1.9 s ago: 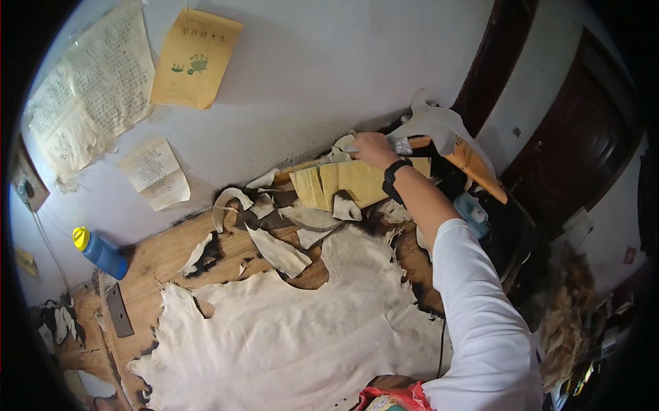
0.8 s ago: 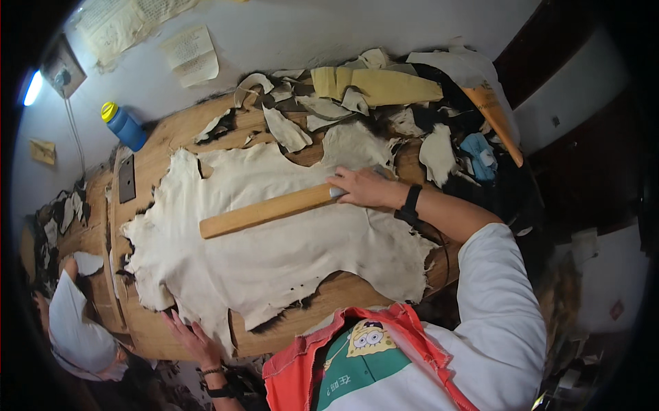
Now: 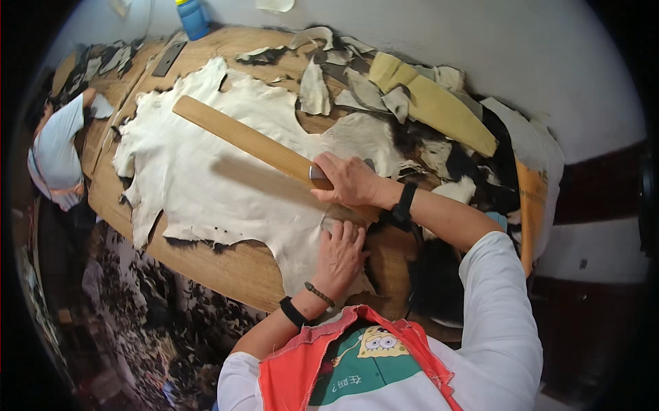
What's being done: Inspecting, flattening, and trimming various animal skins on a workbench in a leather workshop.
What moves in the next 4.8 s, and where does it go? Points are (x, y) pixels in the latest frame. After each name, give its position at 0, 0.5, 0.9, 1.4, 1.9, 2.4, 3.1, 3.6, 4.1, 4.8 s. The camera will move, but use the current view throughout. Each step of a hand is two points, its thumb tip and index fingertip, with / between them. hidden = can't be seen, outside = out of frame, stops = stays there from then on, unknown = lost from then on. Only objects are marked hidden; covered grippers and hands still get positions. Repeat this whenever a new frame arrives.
long wooden ruler: (270, 152) (263, 170) (266, 168) (269, 170) (267, 167) (267, 167) (267, 167) (267, 167) (267, 167) (257, 155)
metal leather knife: (318, 174) (320, 182) (321, 179) (322, 181) (375, 178) (378, 203) (353, 192) (289, 158) (234, 137) (310, 172)
large white hide with black fur: (247, 175) (247, 175) (247, 175) (247, 175) (247, 175) (245, 178) (242, 180) (225, 181) (191, 184) (178, 157)
left hand: (364, 255)/(360, 226) (369, 247)/(359, 219) (368, 244)/(359, 216) (367, 246)/(358, 219) (359, 239)/(357, 230) (360, 234)/(360, 229) (354, 237)/(356, 229) (332, 244)/(336, 236) (290, 278)/(298, 270) (157, 189)/(140, 169)
right hand: (317, 193)/(321, 167) (320, 200)/(319, 178) (322, 197)/(322, 174) (323, 199)/(322, 174) (356, 193)/(351, 200) (359, 212)/(349, 205) (337, 207)/(329, 200) (279, 178)/(274, 174) (232, 158)/(230, 154) (307, 187)/(307, 164)

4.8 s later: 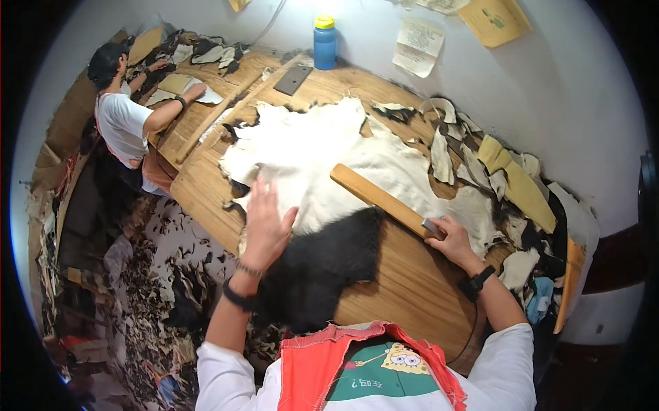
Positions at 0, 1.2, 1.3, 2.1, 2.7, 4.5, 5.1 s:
long wooden ruler: (386, 202) (322, 170) (323, 170) (257, 132) stops
metal leather knife: (432, 228) (400, 191) (401, 195) (383, 187) (386, 194) (272, 129) (272, 133)
large white hide with black fur: (324, 185) (331, 185) (333, 185) (320, 184) (316, 185) (254, 155) (286, 167)
left hand: (292, 208)/(274, 182) (302, 197)/(298, 177) (313, 207)/(312, 185) (368, 234)/(358, 229) (366, 237)/(361, 232) (269, 255)/(278, 212) (268, 163)/(262, 157)
right hand: (428, 239)/(430, 220) (398, 199)/(407, 198) (399, 201)/(408, 199) (363, 200)/(358, 194) (366, 202)/(359, 197) (267, 146)/(264, 145) (261, 142)/(260, 142)

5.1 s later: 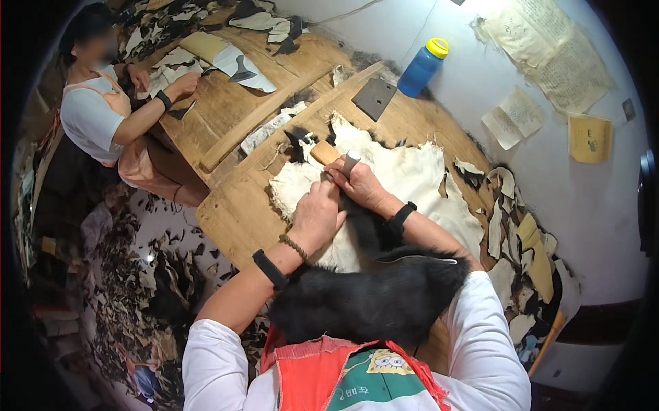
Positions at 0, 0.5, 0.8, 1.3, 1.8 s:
metal leather knife: (349, 163) (354, 163) (351, 162) (311, 125) (291, 122)
large white hide with black fur: (376, 226) (367, 222) (368, 225) (357, 219) (357, 239)
left hand: (342, 206)/(335, 195) (327, 192)/(325, 188) (327, 193)/(325, 190) (307, 189)/(312, 182) (338, 244)/(340, 238)
right hand: (333, 171)/(330, 169) (334, 168)/(332, 166) (332, 170)/(330, 168) (296, 143)/(300, 141) (284, 131)/(294, 134)

